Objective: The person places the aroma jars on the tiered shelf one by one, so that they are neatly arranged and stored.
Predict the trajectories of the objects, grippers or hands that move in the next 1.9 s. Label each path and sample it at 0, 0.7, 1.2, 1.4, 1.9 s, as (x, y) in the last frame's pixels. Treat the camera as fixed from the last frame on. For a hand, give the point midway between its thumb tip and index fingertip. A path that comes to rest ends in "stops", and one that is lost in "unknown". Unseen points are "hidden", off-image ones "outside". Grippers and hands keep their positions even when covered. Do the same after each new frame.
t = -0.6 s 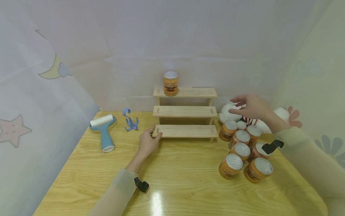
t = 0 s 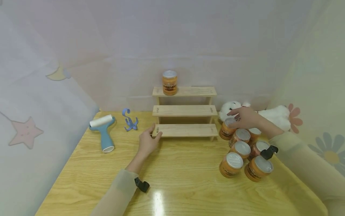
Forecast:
orange aroma jar: (228, 129) (228, 128) (229, 115) (229, 111) (223, 99)
right hand: (223, 120) (222, 123) (224, 110) (223, 105) (218, 93)

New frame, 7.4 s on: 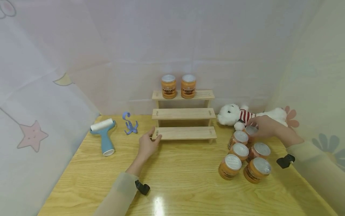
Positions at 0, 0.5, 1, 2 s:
orange aroma jar: (251, 133) (251, 130) (252, 124) (231, 93)
right hand: (243, 132) (245, 131) (248, 119) (227, 87)

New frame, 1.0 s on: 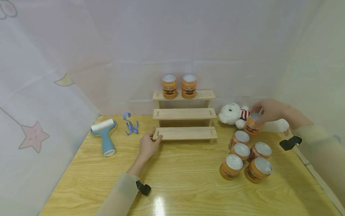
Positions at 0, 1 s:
orange aroma jar: (253, 124) (232, 93)
right hand: (249, 119) (227, 87)

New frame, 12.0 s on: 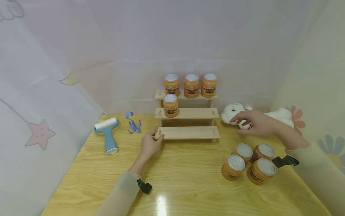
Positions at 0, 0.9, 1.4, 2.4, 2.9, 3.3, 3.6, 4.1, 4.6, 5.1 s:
orange aroma jar: (243, 153) (243, 153) (242, 153) (239, 145) (238, 137) (236, 132) (232, 127) (221, 118) (206, 113) (199, 108)
right hand: (228, 128) (236, 151) (237, 153) (236, 143) (235, 134) (232, 129) (228, 124) (216, 114) (202, 108) (193, 104)

